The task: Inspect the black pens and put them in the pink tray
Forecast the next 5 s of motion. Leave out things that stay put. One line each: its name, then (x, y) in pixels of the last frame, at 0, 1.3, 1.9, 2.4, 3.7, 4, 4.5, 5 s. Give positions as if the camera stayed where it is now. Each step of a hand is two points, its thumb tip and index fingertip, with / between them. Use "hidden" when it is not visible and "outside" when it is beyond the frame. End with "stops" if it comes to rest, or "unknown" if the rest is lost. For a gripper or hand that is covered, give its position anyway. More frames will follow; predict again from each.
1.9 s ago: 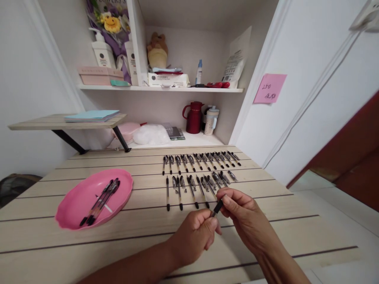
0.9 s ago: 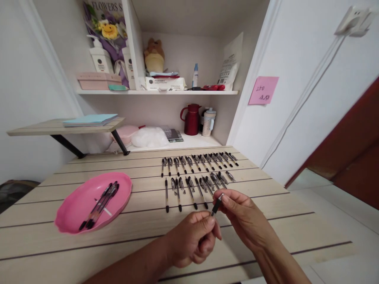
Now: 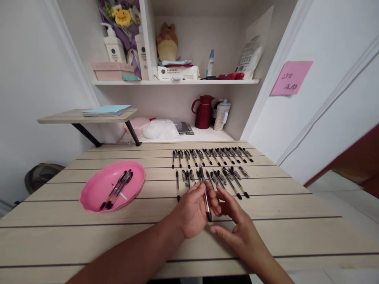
black pen: (206, 199) (233, 206) (231, 203) (230, 208) (225, 203) (225, 200) (219, 192) (217, 190)
clear pen cap with black clip: (243, 172) (243, 172) (243, 172) (243, 172) hidden (244, 168) (238, 163) (226, 174)
left hand: (204, 183)/(210, 187) (230, 213)/(240, 223) (229, 210)/(236, 217) (229, 212)/(237, 220) (226, 207)/(231, 216) (224, 207)/(229, 214) (218, 198)/(224, 204) (216, 196)/(221, 202)
right hand: (214, 226)/(219, 188) (245, 193)/(236, 189) (244, 192)/(232, 185) (241, 197)/(239, 195) (241, 176)/(237, 176) (244, 169)/(246, 168) (240, 162)/(239, 161) (225, 175)/(225, 172)

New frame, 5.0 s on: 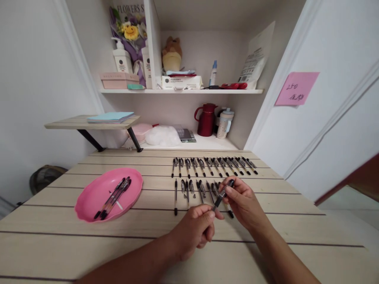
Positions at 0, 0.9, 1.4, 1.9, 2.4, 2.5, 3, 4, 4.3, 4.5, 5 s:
black pen: (216, 206) (211, 200) (129, 173) (118, 183) hidden hidden hidden hidden hidden hidden hidden
black pen: (244, 198) (244, 198) (244, 198) (244, 198) (244, 198) (244, 198) (250, 199) (203, 189) (202, 184) (202, 185) (198, 187)
clear pen cap with black clip: (227, 188) (217, 190) (133, 168) hidden hidden hidden hidden hidden hidden hidden hidden
small metal pen tip: hidden hidden hidden hidden hidden hidden hidden (213, 181) (214, 185) (214, 186) (212, 191)
left hand: (214, 213)/(220, 219) (211, 209)/(216, 210) (127, 182)/(129, 183) (121, 186)/(122, 184) (205, 218)/(208, 214) (212, 225)/(215, 222) (217, 233)/(221, 232) (204, 201)/(207, 210) (206, 203)/(208, 213) stops
right hand: (225, 190)/(225, 186) (222, 192)/(215, 185) (235, 185)/(224, 182) (251, 174)/(247, 172) (242, 189)/(244, 193) (242, 190)/(244, 194) (244, 196)/(242, 195) (217, 177)/(215, 175) (216, 181)/(213, 181) (217, 182)/(214, 183) (212, 189)/(213, 192)

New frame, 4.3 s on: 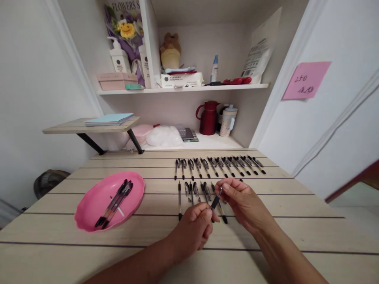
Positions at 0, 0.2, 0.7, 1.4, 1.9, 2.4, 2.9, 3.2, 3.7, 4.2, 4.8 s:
black pen: (213, 206) (213, 206) (212, 207) (217, 206) (215, 206) (215, 203) (211, 202) (210, 202) (211, 205) (207, 200) (211, 204)
clear pen cap with black clip: hidden hidden hidden (244, 186) (244, 186) (244, 186) (244, 186) (244, 186) (244, 186) (242, 176) (240, 167)
small metal pen tip: (221, 189) (221, 190) (219, 196) (225, 195) (223, 194) (221, 193) (217, 189) (216, 190) (215, 192) (211, 189) (216, 189)
right hand: (222, 186)/(219, 185) (224, 186)/(221, 187) (219, 193)/(220, 197) (227, 193)/(219, 195) (223, 196)/(219, 196) (222, 196)/(216, 192) (241, 175)/(237, 173) (234, 181)/(227, 182) (216, 195)/(210, 193) (231, 175)/(224, 177) (239, 171)/(241, 171)

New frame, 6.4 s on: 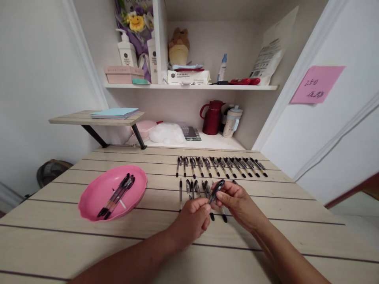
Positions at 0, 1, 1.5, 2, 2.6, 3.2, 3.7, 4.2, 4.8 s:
black pen: (212, 198) (120, 186) hidden hidden hidden hidden hidden hidden hidden
black pen: (243, 204) (243, 204) (243, 204) (244, 200) (215, 222) (218, 229) (219, 230) (223, 217) (223, 216)
clear pen cap with black clip: (217, 188) (123, 180) hidden hidden hidden hidden hidden hidden hidden
small metal pen tip: hidden hidden hidden hidden hidden hidden hidden (239, 189) (233, 196)
left hand: (211, 206)/(217, 211) (118, 189)/(119, 194) (150, 191)/(151, 188) (230, 253)/(232, 254) (215, 207)/(215, 214) (221, 219)/(221, 229) (222, 221)/(224, 231) (222, 222)/(227, 234) (222, 222)/(226, 234)
right hand: (217, 194)/(212, 190) (275, 195)/(271, 196) (263, 197)/(262, 199) (246, 207)/(244, 198) (233, 215)/(231, 216) (246, 196)/(243, 195) (249, 197)/(245, 199) (241, 188)/(241, 188) (235, 196)/(233, 190)

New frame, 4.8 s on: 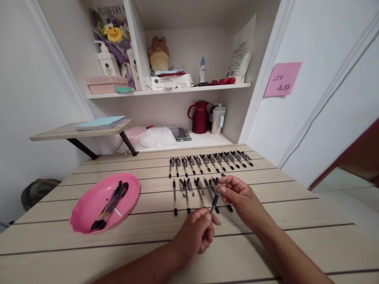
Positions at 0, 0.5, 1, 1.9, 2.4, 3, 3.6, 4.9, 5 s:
black pen: (213, 207) (214, 208) (215, 207) (216, 208) (215, 207) (216, 207) (214, 208) (112, 198) (112, 199)
small metal pen tip: (219, 189) (219, 191) (220, 194) (222, 194) (222, 193) (223, 192) (220, 196) hidden hidden
left hand: (212, 214)/(217, 224) (212, 214)/(217, 224) (214, 216)/(218, 225) (215, 217)/(219, 226) (215, 216)/(220, 226) (215, 216)/(220, 225) (212, 219)/(215, 223) (108, 203)/(112, 197) (108, 205)/(113, 199)
right hand: (221, 188)/(220, 183) (220, 191)/(220, 183) (221, 193)/(217, 191) (223, 194)/(220, 194) (223, 196)/(218, 193) (223, 196)/(218, 193) (222, 195)/(218, 197) (240, 181)/(232, 185) (240, 181)/(233, 185)

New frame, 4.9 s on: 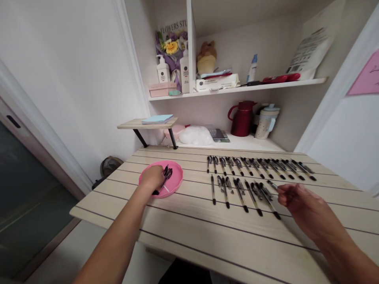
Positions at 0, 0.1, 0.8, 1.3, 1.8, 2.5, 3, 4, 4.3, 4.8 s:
black pen: (163, 175) (163, 176) (223, 196) (245, 184) (244, 185) (243, 185) (229, 172) hidden hidden hidden
black pen: (269, 203) (269, 203) (269, 203) (269, 203) (269, 203) (269, 203) (269, 203) (269, 203) (269, 203) (264, 185)
clear pen cap with black clip: (273, 185) (273, 185) (274, 182) (266, 169) (263, 172) (248, 182) (233, 168) hidden hidden hidden
small metal pen tip: hidden hidden (235, 173) (253, 176) (252, 178) hidden hidden hidden hidden hidden
left hand: (161, 178)/(162, 175) (161, 179)/(164, 176) (227, 195)/(226, 190) (241, 191)/(242, 189) (241, 193)/(241, 191) (241, 193)/(238, 193) (227, 179)/(226, 178) (183, 168)/(182, 166) (236, 198)/(240, 199) (254, 189)/(253, 187)
right hand: (296, 186)/(284, 188) (295, 186)/(285, 188) (279, 186)/(280, 184) (266, 166)/(266, 163) (261, 171)/(259, 169) (247, 183)/(243, 181) (274, 167)/(265, 168) (273, 174)/(271, 178) (269, 190)/(280, 200) (262, 189)/(273, 199)

